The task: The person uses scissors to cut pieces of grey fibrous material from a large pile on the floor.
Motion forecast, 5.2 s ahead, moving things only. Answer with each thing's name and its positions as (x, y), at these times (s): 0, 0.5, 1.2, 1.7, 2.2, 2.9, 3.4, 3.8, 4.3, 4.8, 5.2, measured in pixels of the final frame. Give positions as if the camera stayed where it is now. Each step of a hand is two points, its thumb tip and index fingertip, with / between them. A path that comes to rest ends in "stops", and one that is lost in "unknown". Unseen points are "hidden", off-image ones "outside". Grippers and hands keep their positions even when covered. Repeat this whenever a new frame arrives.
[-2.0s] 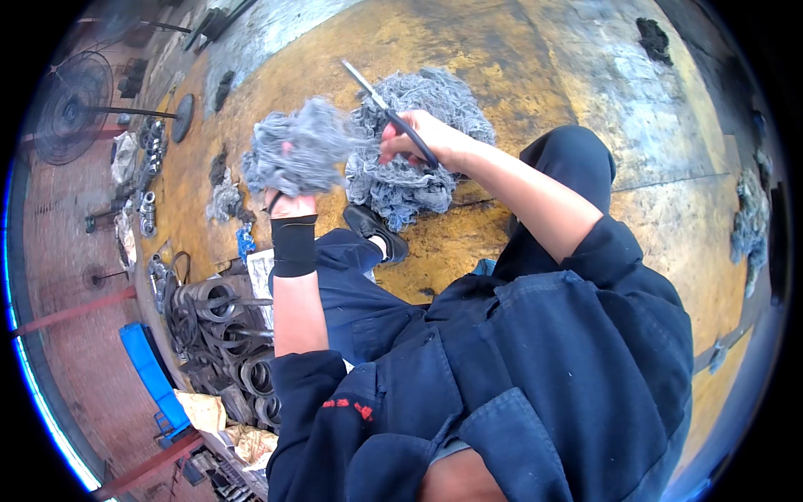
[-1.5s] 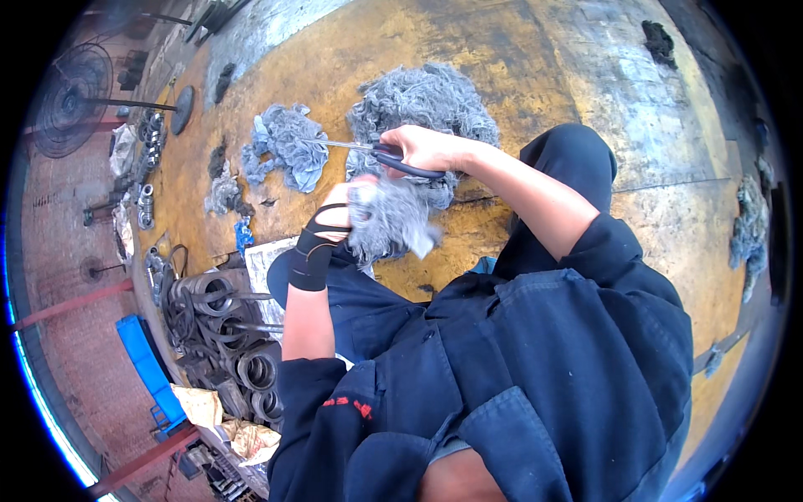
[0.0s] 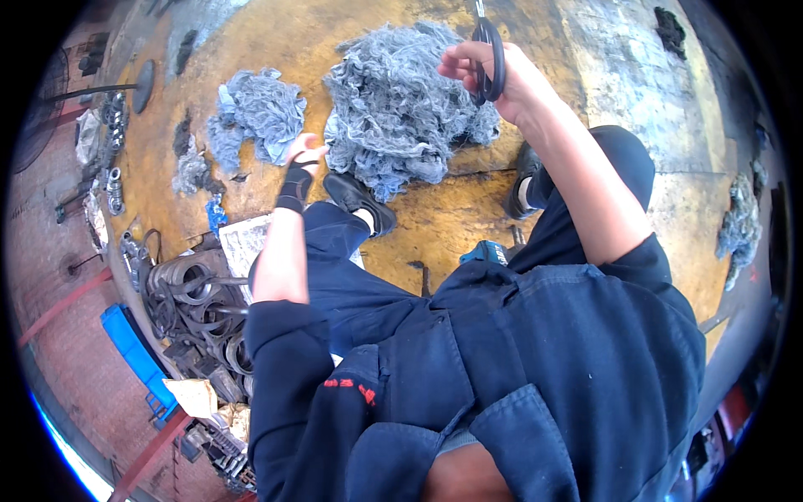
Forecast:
black-handled scissors: (486, 44) (492, 51) (432, 46) (438, 59) (329, 76) outside outside (382, 20) outside outside (377, 66)
grey fibrous strip: hidden hidden (328, 79) (171, 78) (126, 130) (381, 23) (378, 62) (385, 70) (396, 66) (381, 70) (343, 106)
left hand: (326, 148)/(316, 137) (396, 150)/(396, 159) (204, 48)/(217, 28) unknown
right hand: (456, 50)/(453, 57) (463, 59)/(458, 69) (415, 76)/(443, 65) (414, 87)/(434, 68) (363, 98)/(368, 78) outside (431, 3)/outside (376, 34)/(383, 20) outside (432, 1)/outside (351, 68)/(398, 101)

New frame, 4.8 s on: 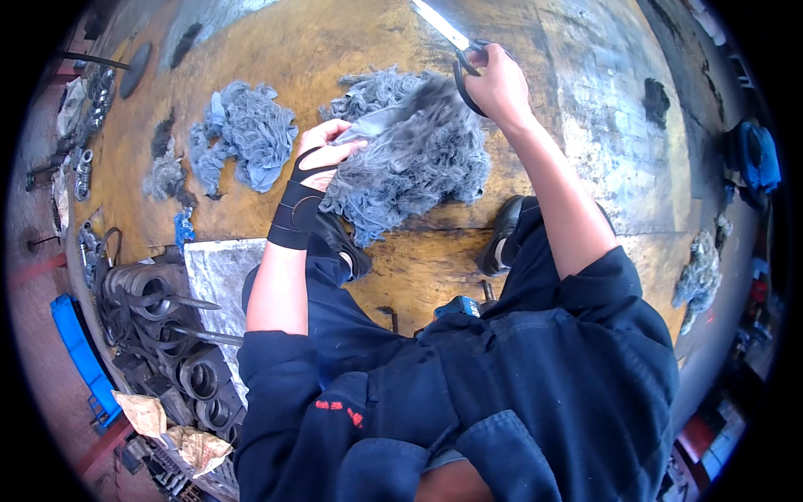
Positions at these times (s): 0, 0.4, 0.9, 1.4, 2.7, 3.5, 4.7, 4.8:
black-handled scissors: (465, 54) (407, 127) (402, 158) (398, 158) (403, 159) (389, 122) (559, 50) (551, 47)
grey fibrous strip: (399, 125) (352, 154) (354, 156) (360, 160) (372, 175) (365, 158) (231, 134) (221, 134)
left hand: (364, 147)/(359, 131) (327, 128)/(341, 122) (329, 131)/(341, 121) (345, 138)/(365, 113) (370, 156)/(374, 152) (353, 118)/(364, 124) (174, 125)/(176, 121) (155, 127)/(154, 123)
right hand: (464, 67)/(478, 58) (386, 126)/(416, 164) (382, 163)/(420, 194) (379, 158)/(415, 194) (388, 150)/(413, 195) (390, 153)/(398, 129) (557, 39)/(566, 32) (545, 37)/(558, 35)

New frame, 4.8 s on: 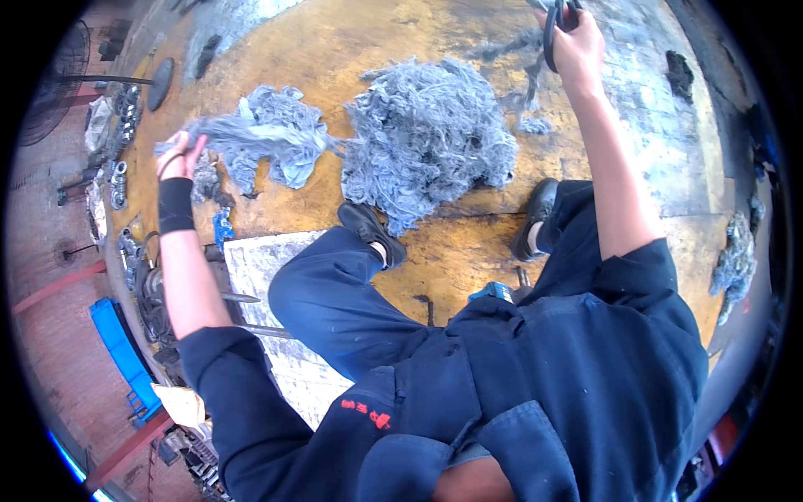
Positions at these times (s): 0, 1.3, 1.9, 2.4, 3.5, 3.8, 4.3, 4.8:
black-handled scissors: (555, 21) (535, 42) (526, 38) (542, 58) (536, 55) (516, 49) (434, 80) (419, 79)
grey fibrous strip: (248, 136) (376, 129) hidden hidden hidden hidden hidden hidden
frayed grey cloth piece: hidden hidden hidden hidden (479, 182) (430, 110) (352, 115) (340, 117)
left hand: (183, 134)/(183, 131) (334, 127)/(338, 108) (176, 174)/(162, 172) (354, 180)/(350, 178) (472, 179)/(484, 170) (403, 126)/(406, 100) (289, 119)/(305, 101) (275, 119)/(301, 98)
right hand: (546, 11)/(560, 8) (502, 19)/(503, 30) (501, 27)/(511, 39) (507, 54)/(515, 62) (511, 49)/(510, 66) (495, 47)/(507, 70) (418, 108)/(438, 94) (406, 103)/(413, 99)

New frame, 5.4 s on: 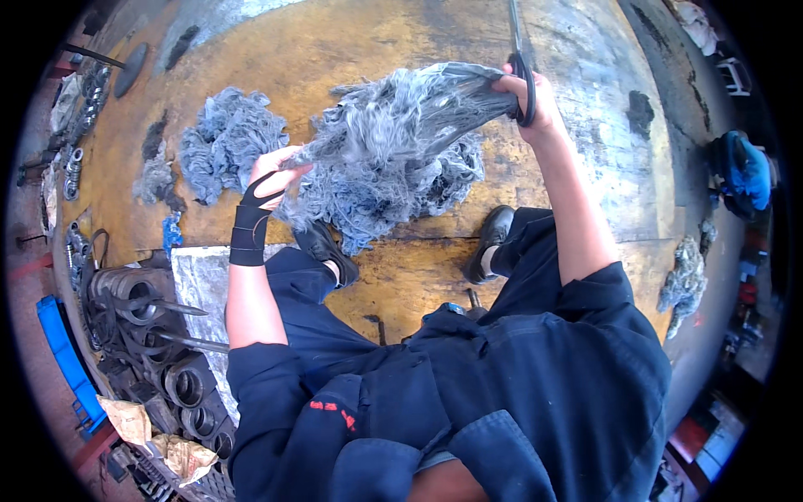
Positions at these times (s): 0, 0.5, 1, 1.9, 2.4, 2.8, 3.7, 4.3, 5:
black-handled scissors: (519, 65) (427, 100) (431, 89) (372, 112) (327, 134) (443, 54) (497, 56) (515, 52) (537, 50)
frayed grey cloth piece: (401, 115) (407, 156) (398, 145) (285, 152) (267, 153) (325, 125) (386, 117) (394, 116) (397, 111)
left hand: (305, 171)/(307, 147) (386, 151)/(387, 120) (359, 129)/(362, 113) (187, 111)/(193, 106) (190, 115)/(197, 110) (211, 116)/(209, 110) (281, 128)/(287, 128) (284, 147)/(277, 147) (285, 152)/(287, 140)
right hand: (492, 81)/(497, 73) (422, 130)/(419, 119) (416, 117)/(417, 106) (366, 133)/(379, 117) (329, 159)/(349, 134) (404, 70)/(415, 67) (473, 63)/(488, 67) (487, 55)/(512, 65) (510, 47)/(520, 50)

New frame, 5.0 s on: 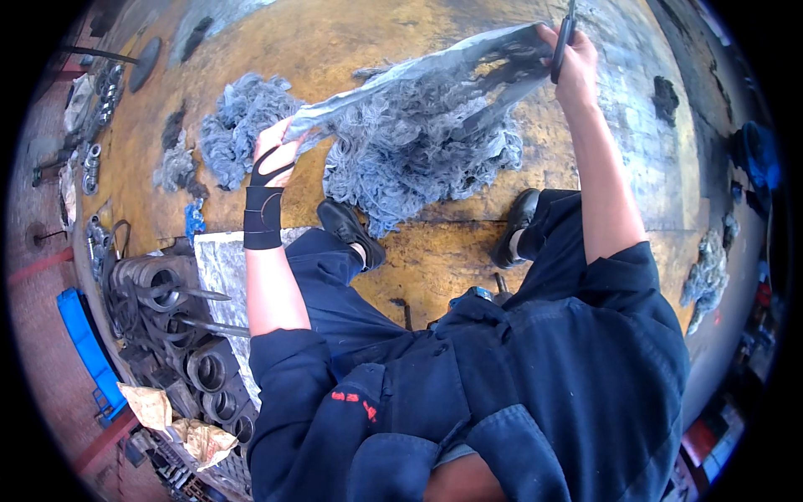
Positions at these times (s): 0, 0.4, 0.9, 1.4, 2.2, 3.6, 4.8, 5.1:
black-handled scissors: (566, 31) (487, 44) (487, 43) (467, 60) (403, 159) (398, 147) (390, 109) (454, 81)
frayed grey cloth piece: (427, 90) (440, 119) (446, 109) (423, 121) (357, 159) (371, 152) (386, 153) (411, 133)
left hand: (311, 133)/(313, 121) (368, 164)/(356, 119) (422, 143)/(407, 110) (368, 119)/(377, 120) (319, 118)/(336, 118) (354, 119)/(354, 108) (366, 116)/(375, 116) (305, 98)/(318, 99)
right hand: (539, 27)/(549, 32) (467, 63)/(474, 59) (458, 58)/(467, 55) (451, 74)/(480, 74) (385, 163)/(424, 196) (377, 149)/(409, 186) (388, 138)/(401, 121) (433, 97)/(441, 93)

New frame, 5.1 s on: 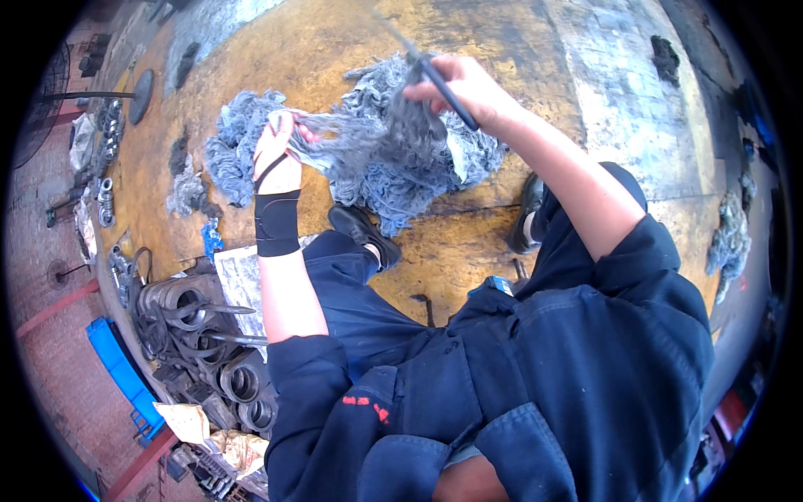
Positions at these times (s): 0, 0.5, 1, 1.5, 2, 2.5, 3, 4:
black-handled scissors: (429, 72) (595, 38) (651, 70) (621, 31) (594, 17) (555, 47) (452, 79) (383, 153)
frayed grey cloth piece: (395, 132) (488, 83) (558, 91) (545, 79) (526, 76) (518, 78) (456, 146) (356, 230)
thin grey fibrous strip: hidden (290, 149) (184, 265) (218, 268) (203, 149) hidden hidden hidden
left hand: (285, 115)/(299, 113) (222, 171)/(233, 166) (106, 289)/(110, 280) (170, 264)/(173, 262) (144, 163)/(137, 158) (339, 99)/(316, 73) (421, 133)/(423, 121) (298, 232)/(278, 208)
right hand: (409, 92)/(420, 86) (577, 18)/(574, 26) (642, 52)/(642, 59) (594, 17)/(594, 28) (569, 19)/(562, 19) (515, 32)/(519, 35) (444, 111)/(451, 97) (384, 204)/(396, 161)

